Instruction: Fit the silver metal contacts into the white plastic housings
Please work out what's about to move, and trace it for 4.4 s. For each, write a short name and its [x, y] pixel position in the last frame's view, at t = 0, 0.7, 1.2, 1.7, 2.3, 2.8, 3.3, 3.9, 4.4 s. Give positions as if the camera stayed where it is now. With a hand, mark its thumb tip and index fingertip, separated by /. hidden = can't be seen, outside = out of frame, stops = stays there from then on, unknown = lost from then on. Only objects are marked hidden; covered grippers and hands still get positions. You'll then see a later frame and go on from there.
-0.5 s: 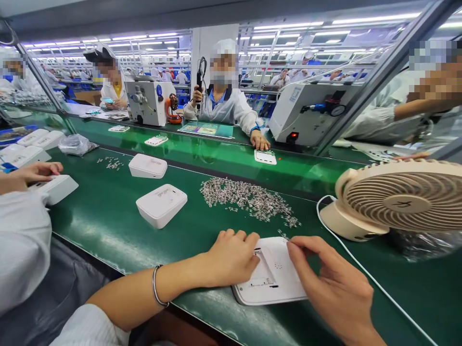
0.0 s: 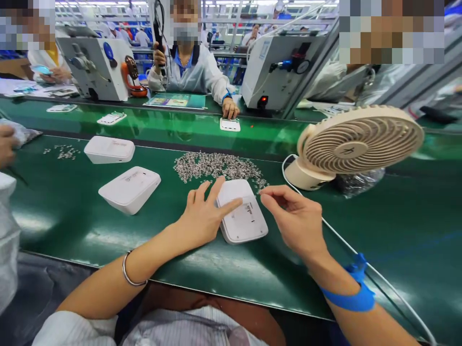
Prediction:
white plastic housing: [240, 211] [224, 217] [223, 217] [225, 220] [222, 219] [205, 218] [146, 192] [133, 184] [133, 184]
left hand: [216, 215]/[234, 199] [240, 239]/[241, 222] [242, 238]/[246, 220] [243, 238]/[246, 220] [241, 237]/[246, 219] [234, 228]/[231, 212] [181, 186]/[172, 185] [217, 185]/[200, 165] [230, 189]/[227, 171]
right hand: [261, 195]/[260, 196] [248, 205]/[242, 211] [250, 205]/[243, 210] [254, 211]/[240, 210] [248, 207]/[245, 205] [253, 194]/[252, 195] [257, 195]/[254, 197] [255, 201]/[245, 203] [254, 200]/[247, 202]

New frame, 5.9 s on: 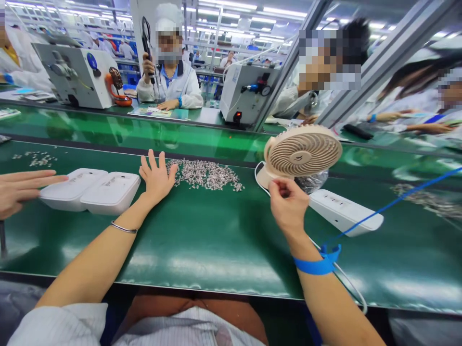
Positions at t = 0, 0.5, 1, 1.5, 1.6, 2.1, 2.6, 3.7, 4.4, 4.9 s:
white plastic housing: [344, 212] [344, 212] [344, 212] [341, 210] [342, 211] [343, 233] [228, 224] [221, 212] [217, 208] [225, 221]
left hand: [174, 167]/[162, 153] [186, 174]/[176, 157] [188, 177]/[178, 156] [186, 177]/[176, 156] [186, 177]/[176, 156] [191, 184]/[186, 162] [208, 199]/[205, 179] [212, 200]/[216, 200] [208, 203]/[210, 194] [217, 217]/[219, 214]
right hand: [273, 184]/[271, 184] [341, 205]/[337, 201] [348, 205]/[341, 202] [310, 206]/[318, 202] [310, 207]/[321, 203] [318, 215]/[320, 216] [228, 235]/[224, 231] [224, 201]/[215, 204] [225, 197]/[222, 203] [244, 180]/[242, 183]

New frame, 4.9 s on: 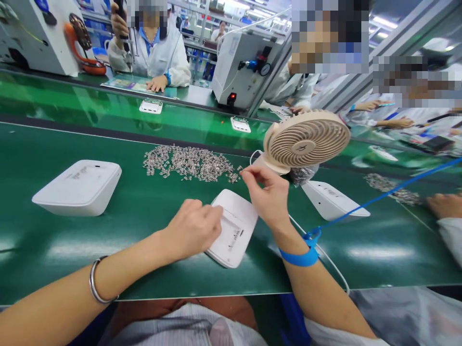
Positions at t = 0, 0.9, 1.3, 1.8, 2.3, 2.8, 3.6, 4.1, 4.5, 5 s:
white plastic housing: [230, 228] [195, 206] [194, 208] [194, 207] [193, 204] [193, 205] [197, 207] stops
left hand: [213, 214]/[215, 210] [208, 222]/[209, 211] [211, 225]/[211, 210] [213, 225]/[211, 209] [213, 223]/[211, 208] [213, 222]/[211, 208] [214, 225]/[211, 212] [214, 228]/[215, 213] [213, 228]/[215, 213] [218, 236]/[222, 221]
right hand: [245, 172]/[241, 176] [221, 194]/[218, 199] [212, 195]/[207, 199] [215, 196]/[209, 200] [218, 200]/[206, 199] [216, 204]/[206, 204] [214, 193]/[209, 190] [217, 190]/[213, 193] stops

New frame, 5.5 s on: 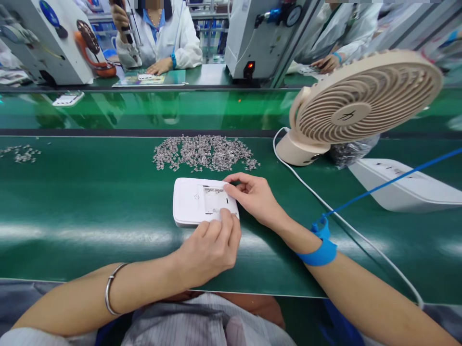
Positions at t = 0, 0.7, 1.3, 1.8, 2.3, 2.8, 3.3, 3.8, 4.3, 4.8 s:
white plastic housing: [205, 202] [193, 202] [97, 205] [97, 205] [97, 205] hidden hidden hidden hidden hidden
white plastic housing: [404, 185] [404, 185] [382, 190] [359, 195] [235, 216] [241, 219] [239, 208] [213, 209] stops
left hand: [227, 231]/[235, 216] [222, 227]/[226, 212] [166, 189]/[168, 187] [185, 195]/[190, 186] [203, 200]/[212, 184] [221, 216]/[213, 200] [213, 215]/[226, 202] [230, 234]/[227, 231] stops

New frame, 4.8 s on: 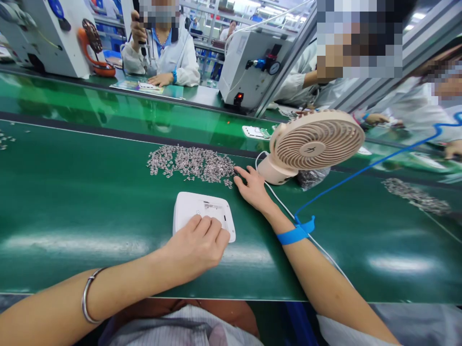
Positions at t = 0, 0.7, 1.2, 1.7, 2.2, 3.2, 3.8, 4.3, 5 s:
white plastic housing: [203, 217] [207, 218] [205, 217] [200, 215] [198, 212] [196, 209] [195, 210] [61, 172] [43, 154]
left hand: [218, 241]/[216, 239] [221, 240]/[218, 237] [219, 241]/[214, 236] [217, 241]/[216, 222] [217, 239]/[214, 219] [219, 236]/[216, 216] [215, 236]/[214, 216] [111, 166]/[104, 165] [186, 177]/[183, 178]
right hand: [235, 177]/[232, 169] [236, 170]/[232, 169] [250, 174]/[242, 170] [220, 196]/[215, 200] [217, 202]/[214, 207] [219, 209]/[211, 209] [214, 201]/[211, 199] [211, 202]/[211, 200] [208, 204]/[205, 200]

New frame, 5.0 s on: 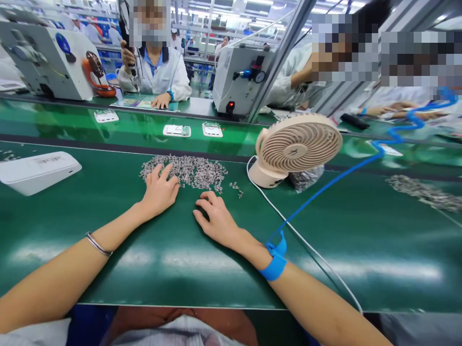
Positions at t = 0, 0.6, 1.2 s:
left hand: [176, 186]/[175, 187] [186, 204]/[186, 209] [192, 209]/[192, 210]

